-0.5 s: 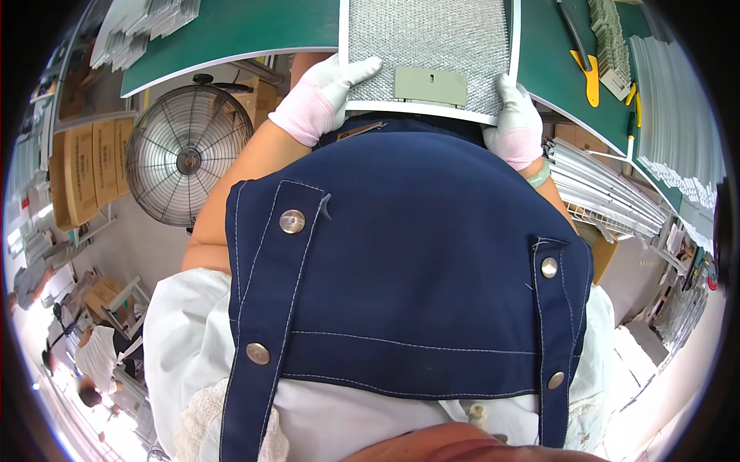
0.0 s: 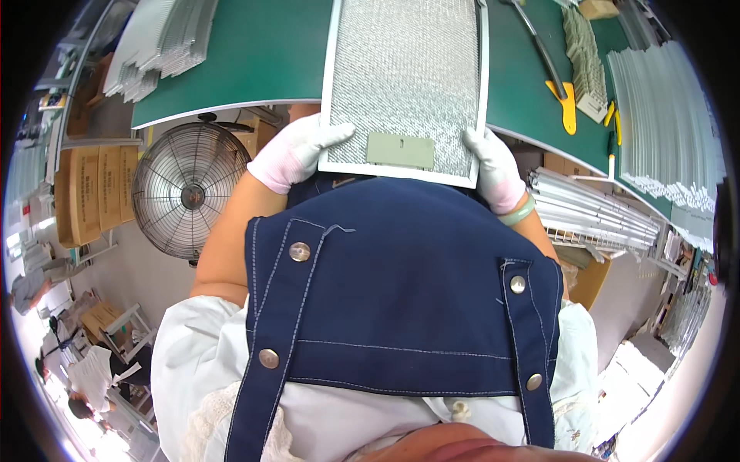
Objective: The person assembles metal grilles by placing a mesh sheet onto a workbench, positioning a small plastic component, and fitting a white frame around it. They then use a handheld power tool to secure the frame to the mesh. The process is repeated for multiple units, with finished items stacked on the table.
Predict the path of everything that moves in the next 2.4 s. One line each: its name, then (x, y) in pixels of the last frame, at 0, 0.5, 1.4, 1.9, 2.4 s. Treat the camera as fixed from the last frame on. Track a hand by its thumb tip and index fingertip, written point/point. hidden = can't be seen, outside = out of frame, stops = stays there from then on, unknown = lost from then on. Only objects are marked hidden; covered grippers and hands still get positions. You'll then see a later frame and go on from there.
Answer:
metal mesh grille with white frame and gray latch: (406, 79) (414, 79) (424, 22) (436, 5) outside
left hand: (350, 122)/(365, 117) (354, 116)/(364, 111) outside outside (366, 2)/outside
right hand: (469, 130)/(453, 123) (480, 120)/(466, 120) (498, 129)/(488, 96) (501, 134)/(492, 95) (589, 97)/(571, 60)

